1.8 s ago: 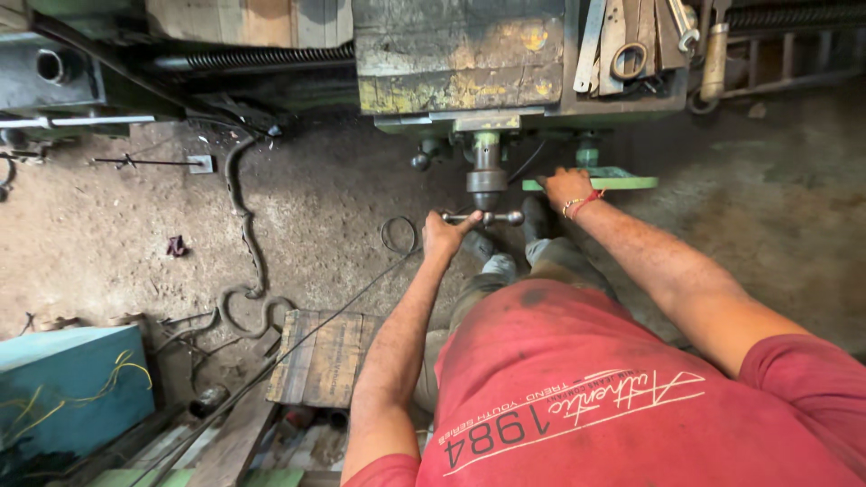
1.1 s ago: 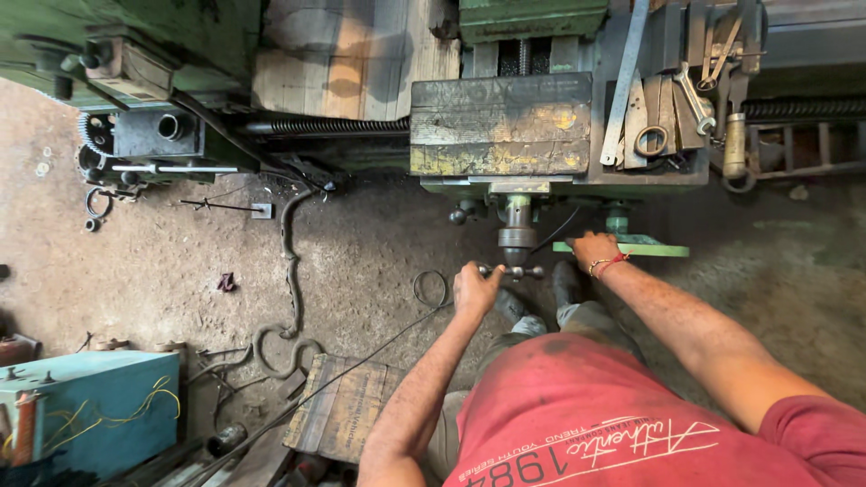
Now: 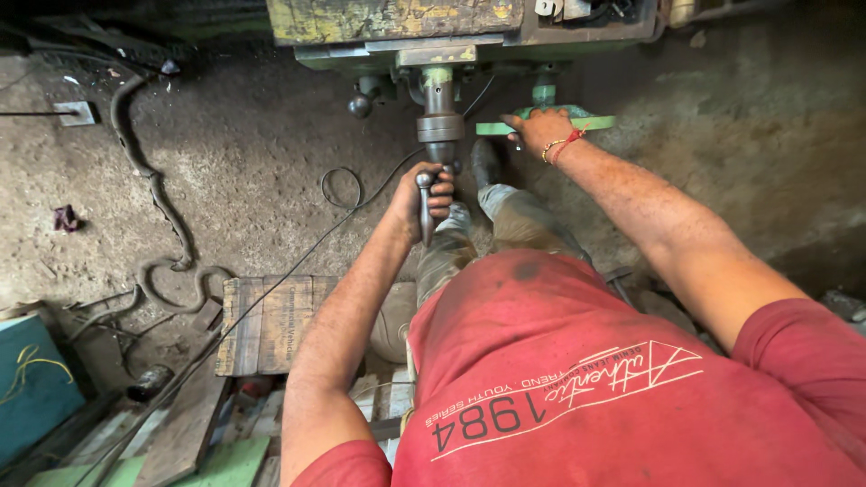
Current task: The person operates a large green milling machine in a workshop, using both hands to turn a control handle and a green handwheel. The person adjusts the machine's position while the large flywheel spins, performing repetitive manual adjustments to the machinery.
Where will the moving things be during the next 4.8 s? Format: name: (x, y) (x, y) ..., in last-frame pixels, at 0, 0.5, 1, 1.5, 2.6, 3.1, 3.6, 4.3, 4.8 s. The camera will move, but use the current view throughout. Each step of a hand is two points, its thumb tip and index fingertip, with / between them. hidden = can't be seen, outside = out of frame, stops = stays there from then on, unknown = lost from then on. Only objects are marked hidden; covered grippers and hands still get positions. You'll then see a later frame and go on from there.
steel ball crank handle: (430, 187) (447, 191) (440, 162) (442, 169) (427, 177) (428, 179) stops
left hand: (438, 163)/(438, 178) (449, 165)/(453, 178) (443, 148)/(462, 157) (460, 155)/(478, 173) (489, 175)/(471, 168) (482, 170)/(465, 163) (472, 170)/(457, 159) (453, 169)/(451, 169) (455, 171)/(452, 172)
right hand: (510, 139)/(504, 118) (511, 140)/(507, 121) (429, 152)/(429, 118) (448, 159)/(447, 137) (444, 177)/(462, 155) (440, 181)/(461, 163) (427, 186)/(446, 166) (400, 185)/(430, 167) (398, 183)/(446, 160)

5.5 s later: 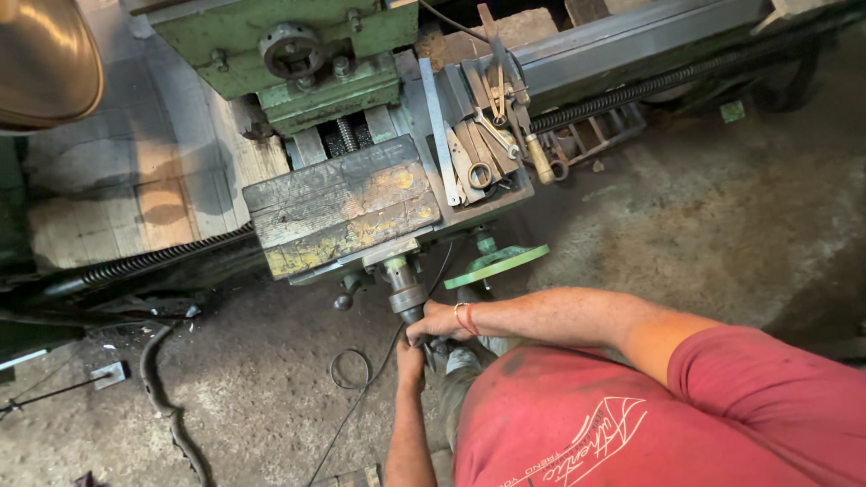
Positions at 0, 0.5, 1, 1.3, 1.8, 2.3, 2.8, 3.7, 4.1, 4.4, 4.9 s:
left hand: (419, 333)/(423, 328) (406, 331)/(414, 330) (409, 328)/(415, 336) (411, 329)/(414, 339) (411, 328)/(410, 339) (409, 328)/(406, 339) (407, 329)/(404, 340) (407, 326)/(403, 342) (407, 326)/(399, 342) (405, 328)/(398, 349) (413, 322)/(408, 336)
right hand: (411, 341)/(412, 336) (419, 334)/(415, 333) (427, 331)/(423, 332) (416, 331)/(418, 319) (422, 331)/(415, 317) (420, 330)/(414, 318) (418, 329)/(413, 319) (423, 324)/(411, 313) (425, 322)/(411, 309) (420, 325)/(408, 316) (411, 315)/(431, 304)

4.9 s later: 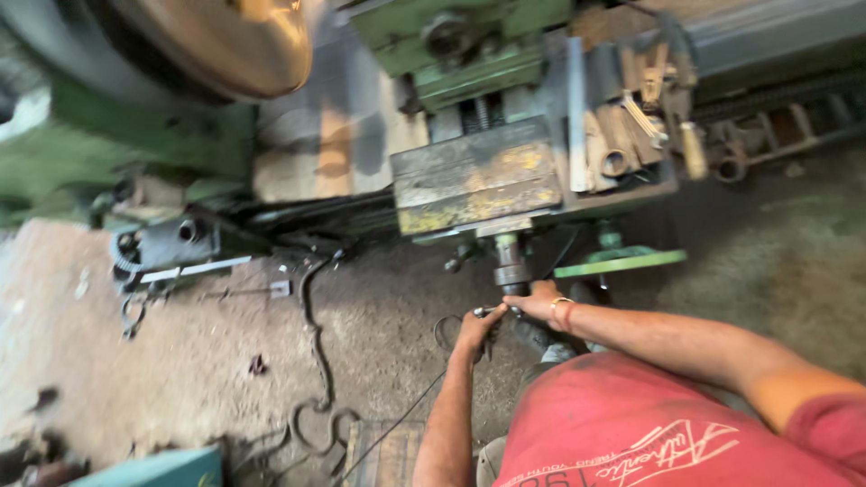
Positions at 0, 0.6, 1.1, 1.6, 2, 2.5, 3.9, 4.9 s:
steel ball crank handle: (503, 310) (499, 316) (503, 318) (502, 322) (500, 325) (521, 320) (510, 314) (500, 321)
left hand: (504, 308)/(498, 320) (505, 311)/(499, 324) (495, 307)/(506, 323) (494, 305)/(512, 322) (488, 298)/(521, 316) (526, 300)/(535, 315) (501, 293)/(516, 302) (513, 309)/(521, 317)
right hand: (505, 301)/(528, 295) (490, 301)/(521, 297) (504, 306)/(518, 302) (503, 308)/(518, 303) (502, 306)/(509, 304) (520, 303)/(520, 303) (494, 293)/(504, 309) (504, 304)/(509, 306)

